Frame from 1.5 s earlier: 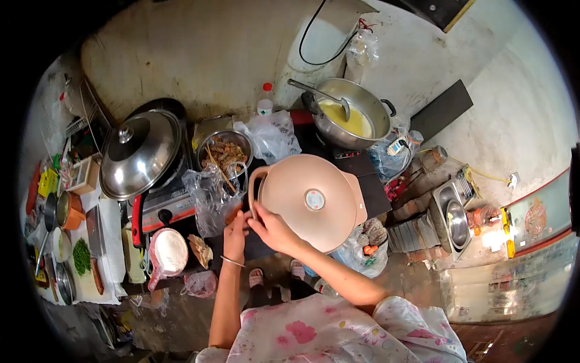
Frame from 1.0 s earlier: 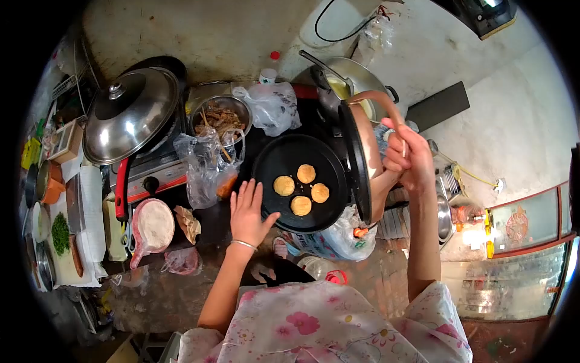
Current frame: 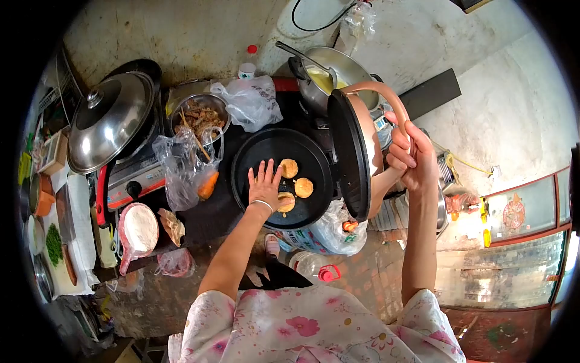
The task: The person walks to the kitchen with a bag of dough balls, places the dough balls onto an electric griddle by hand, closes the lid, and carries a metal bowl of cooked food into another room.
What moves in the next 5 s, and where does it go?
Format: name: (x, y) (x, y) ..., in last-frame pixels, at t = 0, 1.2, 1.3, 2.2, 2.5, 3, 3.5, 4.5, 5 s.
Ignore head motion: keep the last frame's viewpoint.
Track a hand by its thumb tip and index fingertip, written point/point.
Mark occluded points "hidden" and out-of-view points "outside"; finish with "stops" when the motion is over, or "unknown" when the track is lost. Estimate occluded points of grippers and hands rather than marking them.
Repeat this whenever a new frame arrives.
pink electric griddle lid: (355, 152) (356, 153) (356, 153) (320, 160) (292, 173) stops
pair of wooden chopsticks: (195, 134) (195, 134) (195, 134) (195, 134) (195, 134) (195, 134) (195, 134) (181, 139) (176, 120)
right hand: (411, 123)/(389, 114) (412, 122)/(392, 115) (412, 122)/(392, 114) (327, 135)/(316, 128) (221, 180)/(226, 179) (256, 192)/(253, 187) (381, 168)/(379, 170) (381, 196)/(377, 199) (376, 203)/(371, 207)

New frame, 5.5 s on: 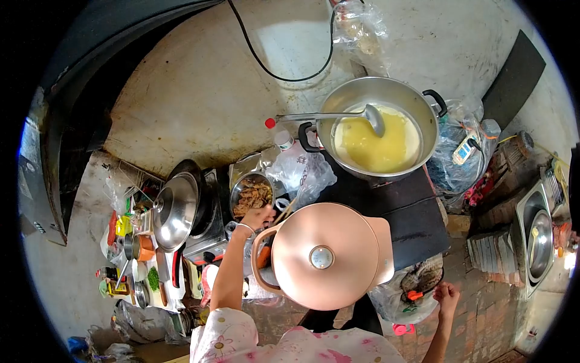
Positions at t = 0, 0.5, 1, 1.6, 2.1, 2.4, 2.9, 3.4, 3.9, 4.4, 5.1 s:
metal bowl of cooked meat: (252, 197) (255, 195) (245, 179) (366, 277) (479, 353) (508, 356) hidden hidden hidden hidden hidden
left hand: (269, 208)/(272, 213) (244, 217)/(245, 220) (234, 204)/(236, 206) (325, 339)/(320, 341) outside (508, 360)/(507, 361) unknown
right hand: (445, 282)/(440, 285) (418, 334)/(412, 334) outside outside outside outside outside unknown

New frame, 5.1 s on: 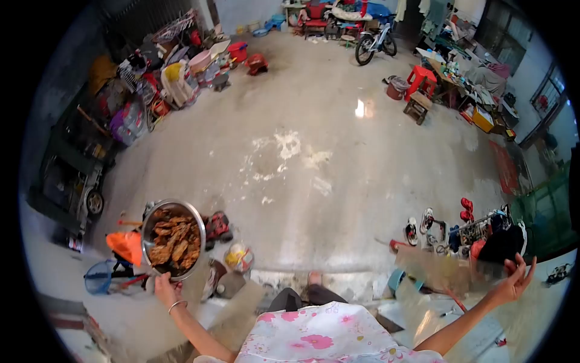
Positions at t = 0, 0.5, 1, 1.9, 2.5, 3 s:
metal bowl of cooked meat: (173, 240) (268, 139) (369, 93) (417, 79) (442, 75) (443, 77)
left hand: (165, 272)/(166, 277) (258, 155)/(258, 159) (357, 97)/(356, 99) (412, 80)/(412, 81) (439, 75)/(439, 76) (442, 79)/(441, 79)
right hand: (525, 264)/(533, 257) (487, 244)/(489, 242) (457, 235)/(455, 235) (447, 192)/(445, 193) (478, 125)/(477, 127) (478, 120)/(478, 123)

